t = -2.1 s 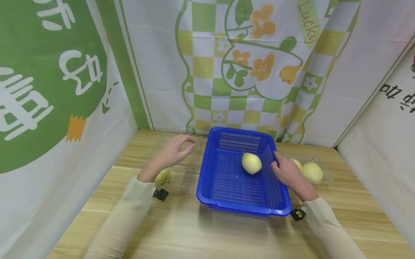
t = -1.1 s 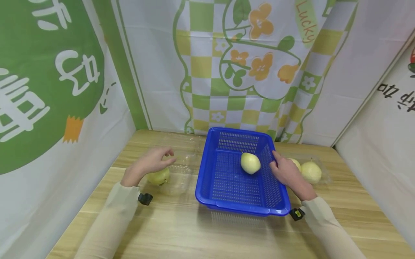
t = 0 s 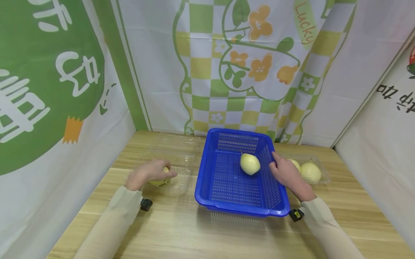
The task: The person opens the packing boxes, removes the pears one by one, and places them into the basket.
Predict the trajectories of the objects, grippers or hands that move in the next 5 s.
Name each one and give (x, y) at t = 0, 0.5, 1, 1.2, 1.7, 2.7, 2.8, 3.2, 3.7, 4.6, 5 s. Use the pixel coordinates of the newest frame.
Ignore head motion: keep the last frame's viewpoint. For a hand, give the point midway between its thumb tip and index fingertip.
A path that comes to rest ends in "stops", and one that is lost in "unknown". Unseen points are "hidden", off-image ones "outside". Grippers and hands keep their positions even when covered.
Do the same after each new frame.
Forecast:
pale yellow pear: (159, 176) (160, 175) (159, 174) (159, 173) (159, 170) (174, 155) (175, 154) (184, 149) (200, 142) (214, 137) (220, 139)
left hand: (169, 171) (170, 170) (168, 170) (168, 169) (168, 166) (181, 153) (182, 153) (192, 149) (205, 144) (219, 136) (223, 138)

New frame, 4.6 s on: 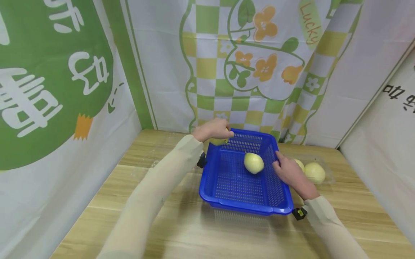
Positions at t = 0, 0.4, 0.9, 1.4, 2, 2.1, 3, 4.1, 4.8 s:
pale yellow pear: (219, 136) (224, 138) (229, 143) (229, 151) (230, 154) (230, 154) (229, 156) (225, 152) (225, 152)
left hand: (223, 135) (227, 137) (231, 142) (231, 150) (231, 154) (231, 154) (232, 156) (229, 151) (229, 150)

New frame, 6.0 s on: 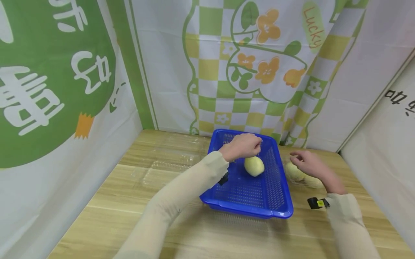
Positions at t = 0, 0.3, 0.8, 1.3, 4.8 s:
left hand: (250, 147) (256, 150) (271, 159) (287, 154) (314, 172)
right hand: (282, 155) (291, 153) (300, 150) (309, 153) (319, 177)

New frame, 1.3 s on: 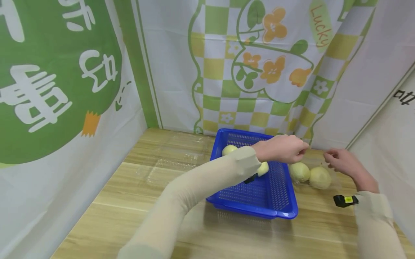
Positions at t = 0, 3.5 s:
left hand: (292, 155) (320, 173)
right hand: (315, 154) (325, 178)

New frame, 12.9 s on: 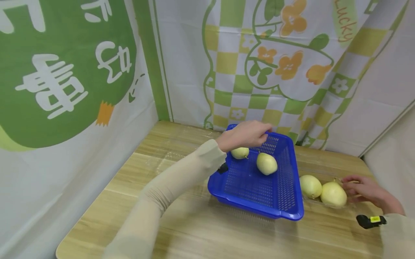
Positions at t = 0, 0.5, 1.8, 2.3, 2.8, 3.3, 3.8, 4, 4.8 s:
left hand: (261, 134) (244, 136) (227, 144) (221, 143) (219, 143) stops
right hand: (333, 182) (336, 179) (327, 173) (320, 177) (314, 184) unknown

